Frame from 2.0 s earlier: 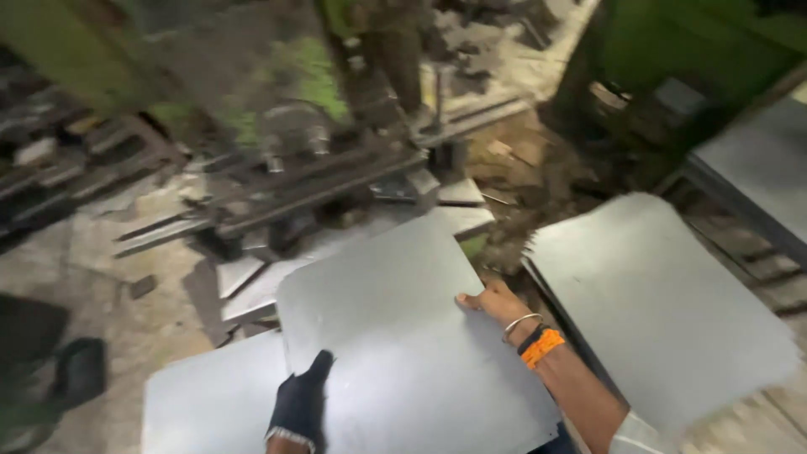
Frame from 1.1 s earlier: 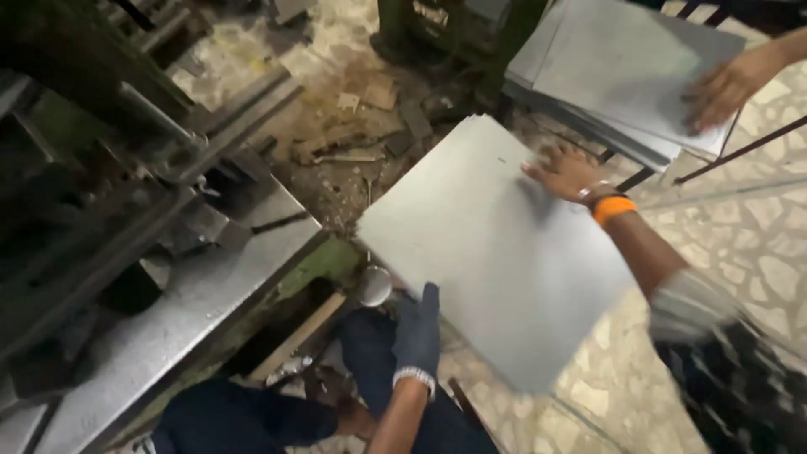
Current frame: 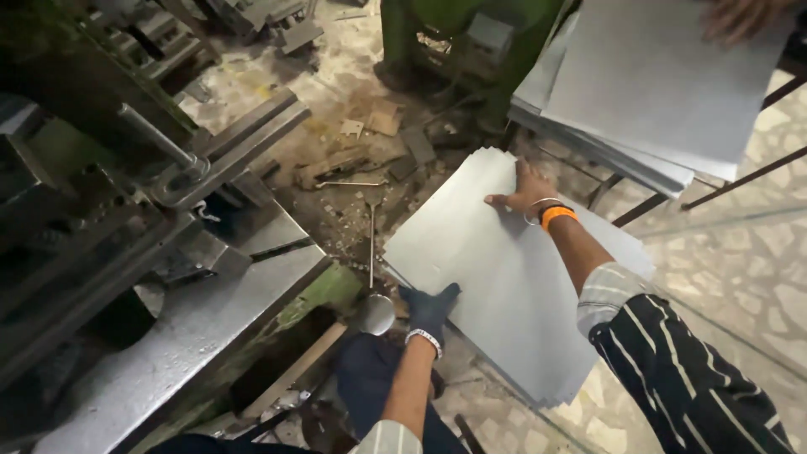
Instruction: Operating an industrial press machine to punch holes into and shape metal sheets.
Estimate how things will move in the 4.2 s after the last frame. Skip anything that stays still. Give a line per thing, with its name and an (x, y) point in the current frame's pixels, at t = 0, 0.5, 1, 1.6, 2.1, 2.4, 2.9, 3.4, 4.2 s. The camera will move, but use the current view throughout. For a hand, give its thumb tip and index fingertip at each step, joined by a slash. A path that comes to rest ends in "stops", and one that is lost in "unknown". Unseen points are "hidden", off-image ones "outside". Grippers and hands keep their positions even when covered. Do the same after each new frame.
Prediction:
bundle of grey metal sheets: (514, 271) (521, 255) (444, 260) stops
grey metal sheet: outside outside outside outside outside outside outside (178, 411) (152, 350)
left hand: (457, 276)/(402, 281) (459, 267)/(419, 271) (318, 350)/(324, 341) outside outside outside outside outside (86, 417)/(84, 392)
right hand: (487, 201)/(521, 159) (497, 192)/(532, 154) (368, 295)/(366, 282) outside outside outside outside (248, 324)/(240, 302) (207, 264)/(208, 249)

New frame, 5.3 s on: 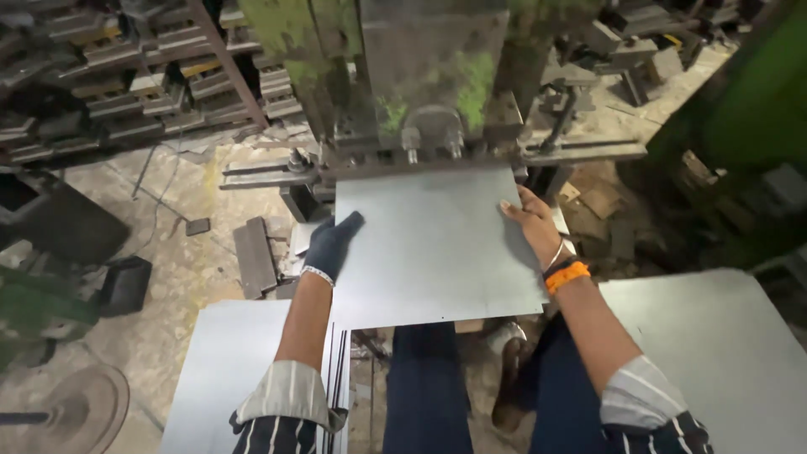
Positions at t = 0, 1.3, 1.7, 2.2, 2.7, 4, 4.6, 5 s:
grey metal sheet: (431, 233) (441, 359) (424, 375) stops
grey metal sheet: (240, 378) (240, 378) (240, 378) (231, 441) (179, 433) (433, 233) (426, 245) (422, 244)
left hand: (366, 213)/(351, 212) (372, 336)/(363, 332) (322, 328)/(341, 340) (170, 399)/(120, 424) (84, 390)/(94, 428) (368, 218)/(355, 217) (356, 225)/(345, 226) (354, 227)/(345, 227)
right hand: (498, 202)/(500, 184) (521, 322)/(527, 311) (462, 332)/(471, 296) (282, 414)/(300, 372) (258, 403)/(283, 343) (507, 204)/(510, 192) (509, 211)/(511, 206) (506, 211)/(513, 214)

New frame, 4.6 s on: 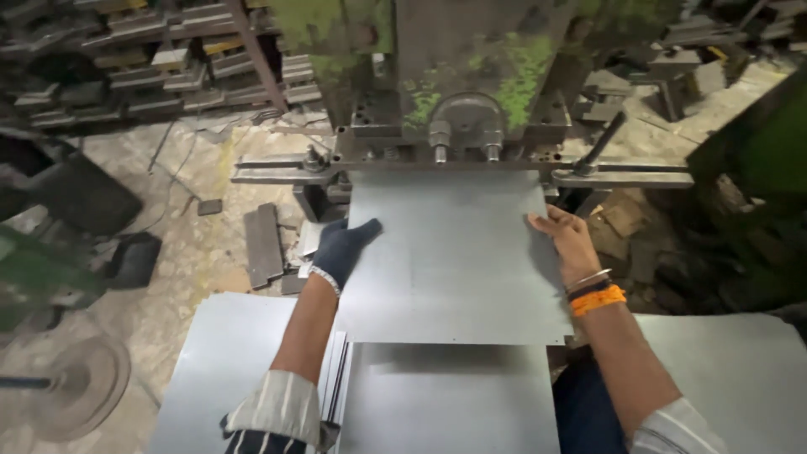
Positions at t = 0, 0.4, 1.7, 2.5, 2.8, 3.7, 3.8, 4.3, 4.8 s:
grey metal sheet: (451, 250) (447, 249) (439, 402) stops
grey metal sheet: (233, 372) (233, 372) (233, 372) (184, 428) (315, 371) (448, 253) (453, 248) (450, 244) (446, 248)
left hand: (379, 223)/(367, 222) (376, 224)/(367, 223) (274, 329)/(266, 308) (95, 385)/(99, 414) (216, 375)/(225, 352) (380, 248)/(371, 239) (381, 239)/(370, 232) (378, 233)/(368, 228) (377, 231)/(367, 228)
right hand: (537, 220)/(540, 214) (533, 220)/(540, 223) (435, 327)/(425, 309) (273, 393)/(281, 383) (418, 325)/(422, 299) (542, 224)/(530, 213) (533, 209)/(536, 210) (528, 203)/(538, 214) (516, 205)/(528, 218)

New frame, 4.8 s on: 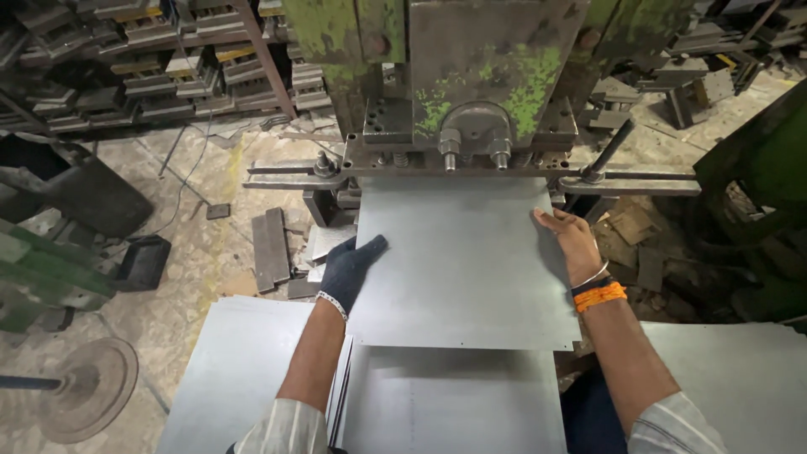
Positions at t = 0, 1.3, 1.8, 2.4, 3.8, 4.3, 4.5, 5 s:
grey metal sheet: (458, 255) (440, 386) stops
grey metal sheet: (240, 376) (240, 376) (256, 433) (222, 406) (462, 257) (457, 261) (456, 267) (455, 300)
left hand: (388, 238)/(377, 235) (351, 386)/(333, 343) (236, 384)/(189, 369) (89, 401)/(90, 435) (381, 239)/(373, 233) (380, 239)/(367, 234) (379, 240)/(369, 233) (379, 291)/(356, 262)
right hand: (528, 212)/(540, 225) (530, 359)/(541, 323) (292, 416)/(279, 397) (301, 394)/(305, 390) (541, 229)/(547, 228) (534, 232)/(535, 222) (532, 233)/(533, 224) (543, 295)/(554, 265)

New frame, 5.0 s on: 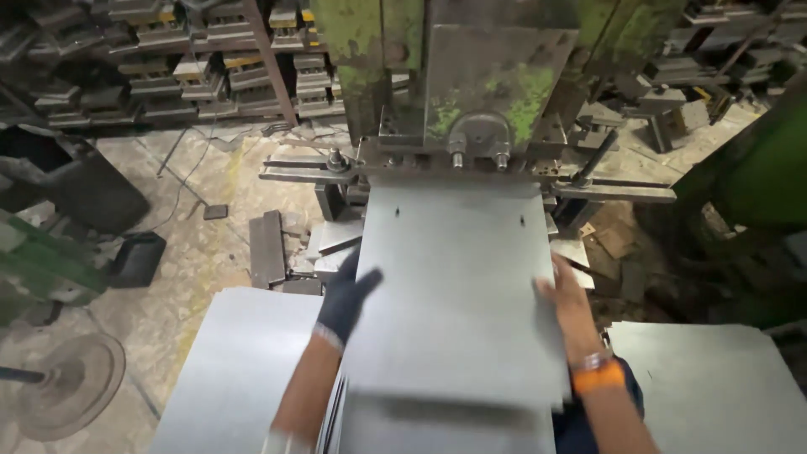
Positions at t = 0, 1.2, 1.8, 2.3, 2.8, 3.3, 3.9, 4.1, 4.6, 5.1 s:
grey metal sheet: (456, 288) (464, 389) (464, 389) (464, 389) (464, 389) (464, 389) (464, 389) (464, 389) hidden hidden
grey metal sheet: (240, 372) (214, 416) (434, 332) (472, 264) (476, 260) (471, 263) (475, 258) (469, 310) (444, 369) (444, 369)
grey metal sheet: hidden (260, 373) (260, 373) (260, 373) (260, 373) (260, 373) (260, 373) (260, 373) (260, 373) (260, 410)
left hand: (387, 273)/(365, 248) (115, 392)/(107, 430) (343, 333)/(349, 310) (402, 244)/(389, 229) (410, 230)/(398, 224) (408, 230)/(394, 227) (413, 227)/(395, 223) (402, 297)/(381, 271) (305, 321)/(298, 303) (191, 391)/(183, 405)
right hand: (540, 284)/(550, 258) (292, 408)/(282, 392) (518, 321)/(510, 301) (550, 238)/(551, 232) (558, 232)/(559, 227) (541, 226)/(544, 228) (537, 220)/(546, 218) (554, 294)/(557, 270) (432, 339)/(431, 314) (310, 394)/(330, 371)

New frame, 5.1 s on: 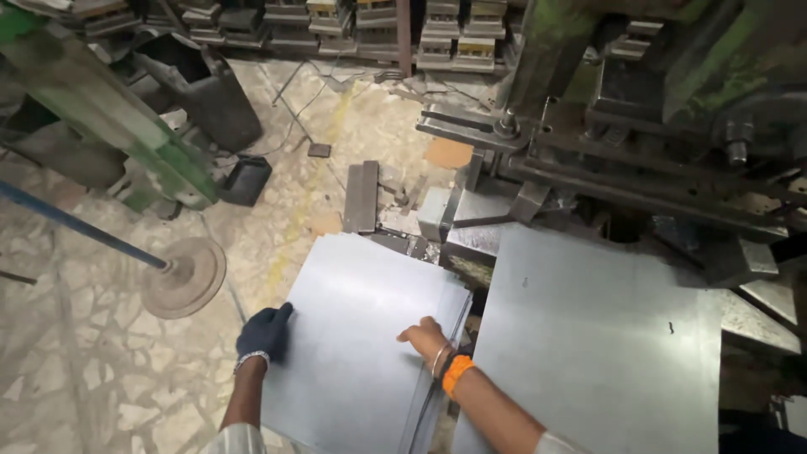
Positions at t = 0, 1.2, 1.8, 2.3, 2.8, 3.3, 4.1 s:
grey metal sheet: (353, 340) (629, 284) (648, 235) (682, 225) (689, 222) (679, 229) (608, 362)
left hand: (295, 306)/(284, 316) (501, 248)/(504, 238) (526, 197)/(510, 186) (534, 192)/(516, 187) (532, 193)/(513, 188) (542, 185)/(519, 178) (419, 275)/(415, 251)
right hand: (402, 339)/(420, 322) (711, 295)/(713, 262) (705, 227)/(709, 219) (711, 224)/(716, 211) (707, 220)/(713, 221) (702, 221)/(712, 206) (561, 334)/(567, 295)

